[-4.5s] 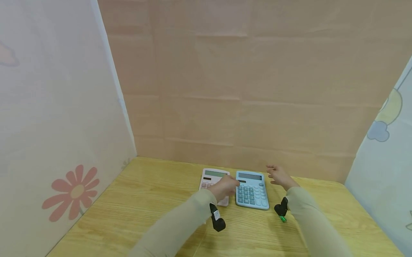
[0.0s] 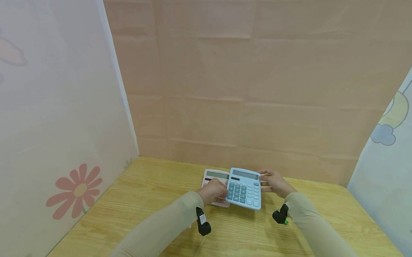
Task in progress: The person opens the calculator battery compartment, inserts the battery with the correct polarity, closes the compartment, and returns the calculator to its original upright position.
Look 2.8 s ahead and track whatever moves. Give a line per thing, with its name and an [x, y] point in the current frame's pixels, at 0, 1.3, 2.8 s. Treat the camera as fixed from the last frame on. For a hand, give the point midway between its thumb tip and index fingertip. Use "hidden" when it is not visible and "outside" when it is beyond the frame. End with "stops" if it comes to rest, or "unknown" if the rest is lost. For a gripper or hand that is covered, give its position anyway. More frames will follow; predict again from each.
light blue calculator: [245, 188] [245, 188] [245, 178]
left hand: [231, 195] [234, 196] [233, 184]
right hand: [262, 177] [263, 179] [269, 169]

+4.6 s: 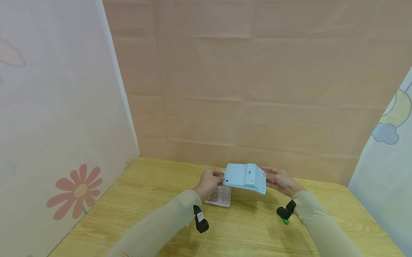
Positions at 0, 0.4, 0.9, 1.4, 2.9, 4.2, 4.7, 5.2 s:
light blue calculator: [245, 178] [244, 179] [244, 179] [244, 179] [243, 190] [243, 223] [242, 227] [241, 228]
light blue battery cover: [252, 174] [251, 176] [251, 177] [250, 177] [249, 188] [250, 220] [249, 223] [248, 224]
left hand: [228, 178] [228, 180] [228, 182] [228, 182] [225, 194] [223, 225] [222, 230] [222, 231]
right hand: [267, 172] [266, 174] [265, 175] [266, 174] [265, 185] [265, 218] [264, 222] [264, 223]

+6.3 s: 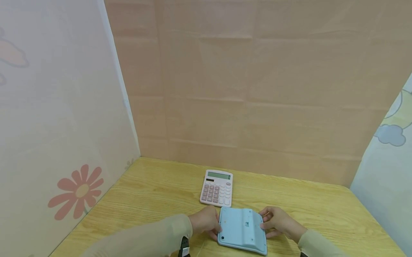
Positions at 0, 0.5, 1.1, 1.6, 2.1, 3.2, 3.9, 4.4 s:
right hand: [264, 226] [264, 226] [265, 226] [265, 227] [260, 220] [251, 227] [251, 226] [250, 223]

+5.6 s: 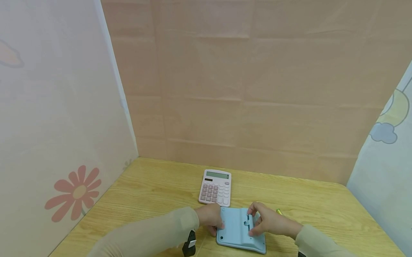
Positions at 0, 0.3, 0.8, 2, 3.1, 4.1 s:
light blue battery cover: [251, 223] [251, 223] [260, 204] [289, 201] stops
right hand: [253, 227] [253, 226] [263, 206] [291, 203] [290, 204] [291, 199]

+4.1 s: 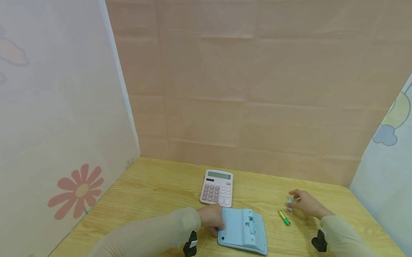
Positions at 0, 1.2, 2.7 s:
green and yellow battery: [284, 218] [284, 218] [264, 212]
right hand: [293, 200] [283, 216] [264, 213]

